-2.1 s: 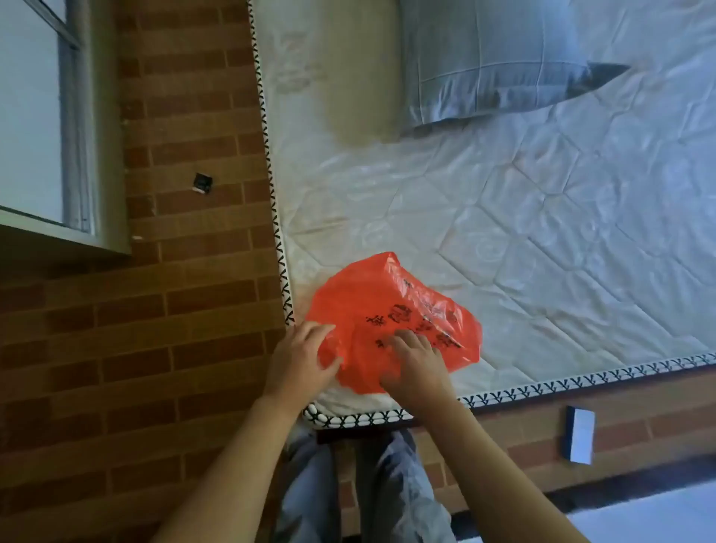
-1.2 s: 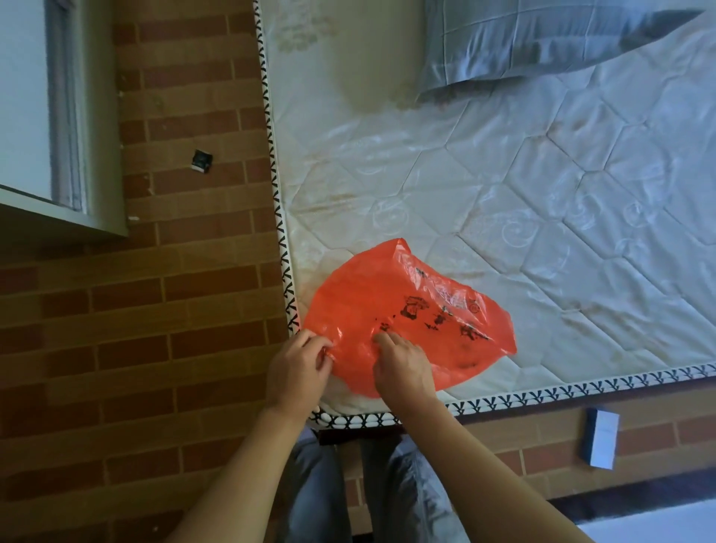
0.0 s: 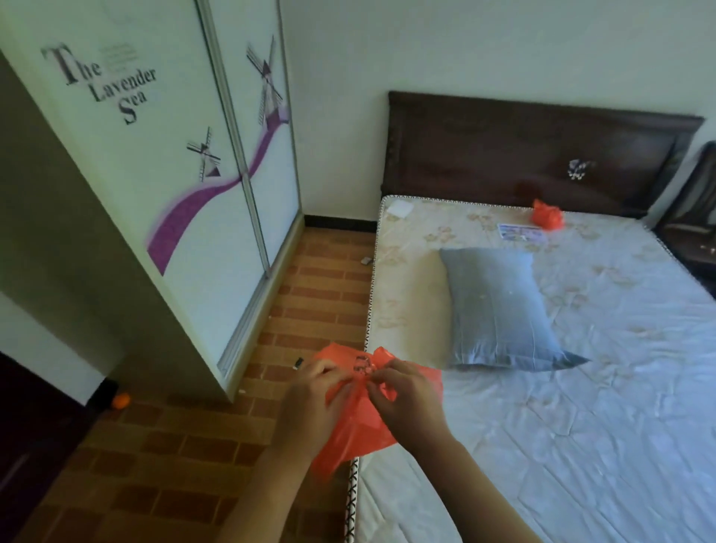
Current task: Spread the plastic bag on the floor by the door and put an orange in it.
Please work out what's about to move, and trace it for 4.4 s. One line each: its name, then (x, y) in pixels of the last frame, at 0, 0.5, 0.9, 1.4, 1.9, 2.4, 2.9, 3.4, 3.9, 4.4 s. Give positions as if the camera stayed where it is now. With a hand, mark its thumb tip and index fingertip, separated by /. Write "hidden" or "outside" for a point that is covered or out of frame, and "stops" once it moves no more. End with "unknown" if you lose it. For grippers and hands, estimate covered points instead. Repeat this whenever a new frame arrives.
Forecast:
red plastic bag with black print: (360, 405) (313, 389) (320, 424) (276, 489) outside outside outside outside outside outside
left hand: (351, 381)/(354, 370) (314, 419)/(298, 391) (294, 440)/(293, 434) (242, 485)/(231, 489) outside outside outside outside outside outside
right hand: (371, 387)/(369, 385) (329, 371)/(333, 380) (342, 411)/(341, 408) (304, 431)/(298, 425) (103, 494)/(102, 493) outside outside outside outside outside

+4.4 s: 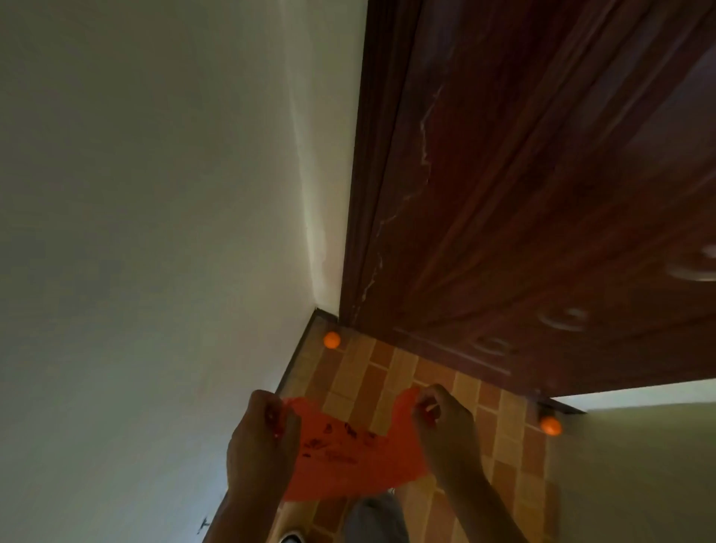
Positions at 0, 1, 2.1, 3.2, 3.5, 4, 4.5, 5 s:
red plastic bag with black print: (350, 453) (349, 383) (353, 385) (363, 393) (365, 397) (369, 404) (369, 403) (372, 409)
left hand: (289, 414)/(282, 416) (328, 380)/(327, 379) (326, 363)/(332, 359) (346, 374)/(348, 353) (349, 372)/(355, 355) (360, 394)/(369, 387) (365, 404)/(361, 373) (361, 393)/(366, 383)
right hand: (415, 411)/(413, 409) (384, 381)/(381, 372) (360, 392)/(359, 372) (382, 388)/(377, 384) (367, 390)/(372, 368) (362, 400)/(368, 375) (360, 401)/(371, 375) (379, 405)/(375, 381)

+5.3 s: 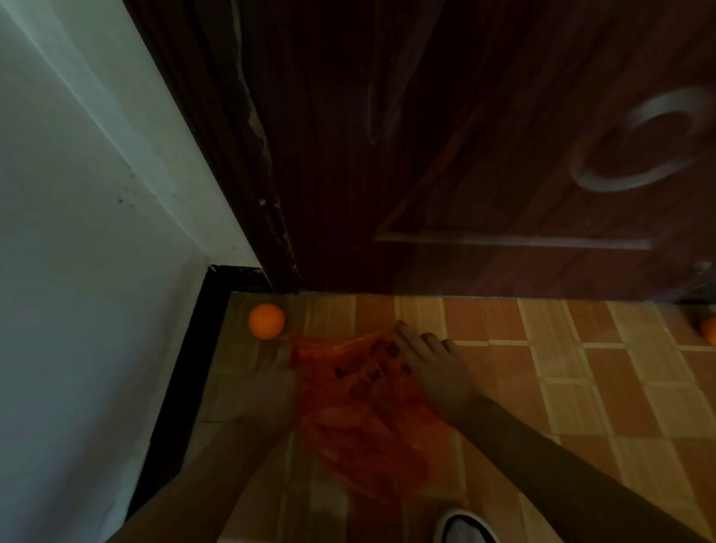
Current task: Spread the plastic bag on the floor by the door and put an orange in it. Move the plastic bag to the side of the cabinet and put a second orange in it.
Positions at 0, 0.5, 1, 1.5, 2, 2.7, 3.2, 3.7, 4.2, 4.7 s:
red plastic bag with black print: (369, 412) (308, 409) (318, 427) (319, 415) (216, 423) (216, 423) (221, 432) (275, 421) (270, 404) hidden
orange: (266, 321) (266, 321) (266, 321) (266, 321) (266, 321) (272, 324) (284, 417) (284, 417) (286, 401) outside
left hand: (311, 395)/(310, 385) (290, 404)/(275, 404) (300, 423)/(293, 371) (322, 413)/(308, 377) (257, 414)/(260, 369) (225, 458)/(227, 421) (234, 404)/(255, 381) (252, 393)/(264, 371) (264, 395)/(271, 381) outside
right hand: (420, 373)/(396, 324) (336, 418)/(337, 352) (383, 465)/(366, 391) (358, 438)/(348, 372) (280, 357)/(271, 317) (271, 346)/(265, 310) (297, 399)/(293, 373) (364, 369)/(368, 350) (390, 375)/(380, 371) outside/(658, 469)

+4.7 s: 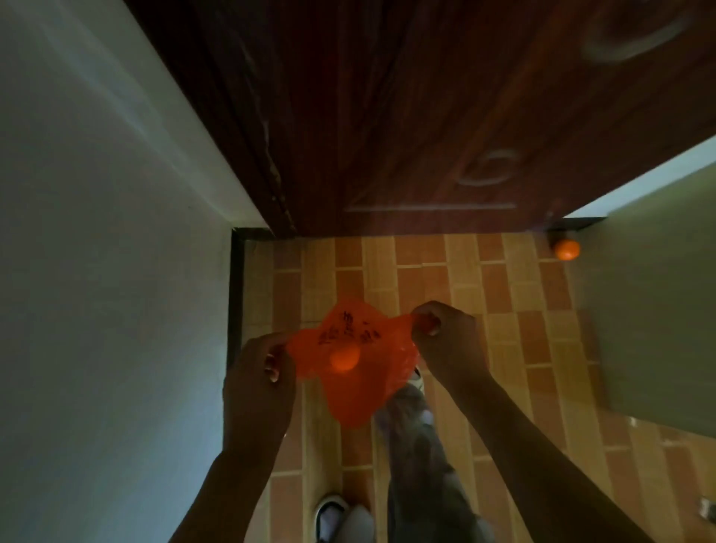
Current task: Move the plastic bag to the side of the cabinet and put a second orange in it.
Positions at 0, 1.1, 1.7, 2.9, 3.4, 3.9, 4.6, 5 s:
red plastic bag with black print: (354, 358) hidden hidden hidden outside (714, 342) (608, 357) (582, 361)
orange: (345, 356) hidden hidden hidden outside outside (627, 338) (594, 340)

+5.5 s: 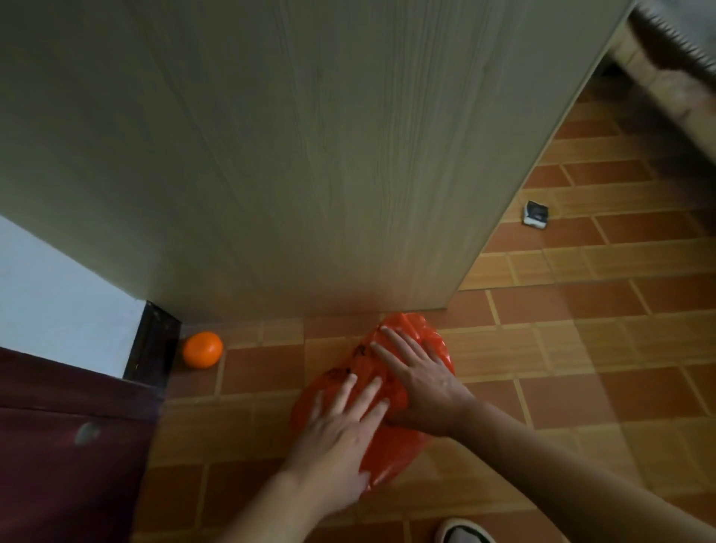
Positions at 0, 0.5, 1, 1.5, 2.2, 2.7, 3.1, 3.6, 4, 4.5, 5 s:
red plastic bag with black print: (380, 403) (371, 411) (374, 418) (377, 432) (377, 432) (377, 432) (377, 432) (381, 422) stops
orange: (335, 419) (332, 435) stops
orange: (202, 349) (202, 349) (202, 349) (202, 349) (195, 356) (208, 351) (302, 336) (368, 398) stops
left hand: (374, 464)/(388, 388) (320, 432)/(318, 375) (317, 416)/(314, 370) (270, 403)/(257, 366) (135, 475)/(131, 442) (154, 456)/(151, 427) (265, 412)/(256, 389) (338, 422)/(326, 386) (312, 432)/(331, 400) (332, 418)/(318, 423) (318, 427)/(319, 416)
right hand: (377, 411)/(373, 336) (402, 468)/(383, 380) (403, 440)/(393, 381) (307, 392)/(299, 348) (209, 381)/(173, 341) (215, 362)/(187, 348) (313, 363)/(284, 321) (383, 420)/(354, 373) (401, 432)/(390, 388) (409, 435)/(390, 395) (425, 424)/(404, 413)

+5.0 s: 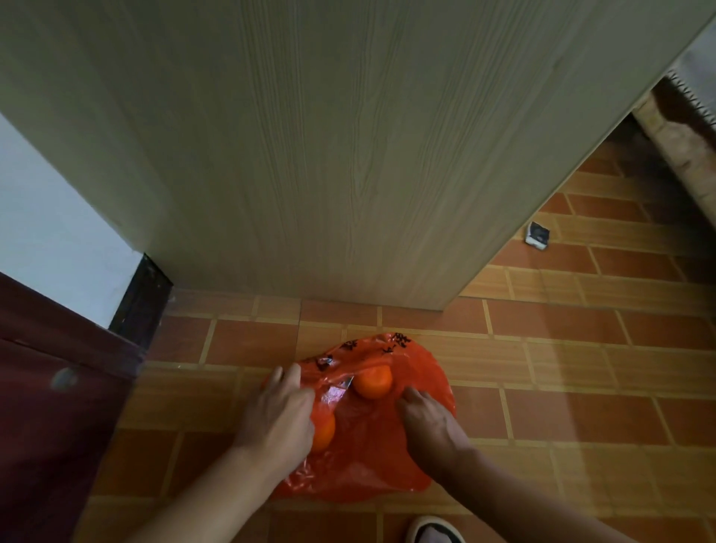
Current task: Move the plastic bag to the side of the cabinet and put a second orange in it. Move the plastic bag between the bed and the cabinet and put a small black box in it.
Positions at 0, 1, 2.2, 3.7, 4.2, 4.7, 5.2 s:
red plastic bag with black print: (365, 419) (346, 385) hidden hidden hidden hidden outside
left hand: (310, 405)/(311, 395) (304, 327)/(311, 298) unknown
right hand: (415, 417)/(394, 404) (385, 333)/(373, 314) unknown

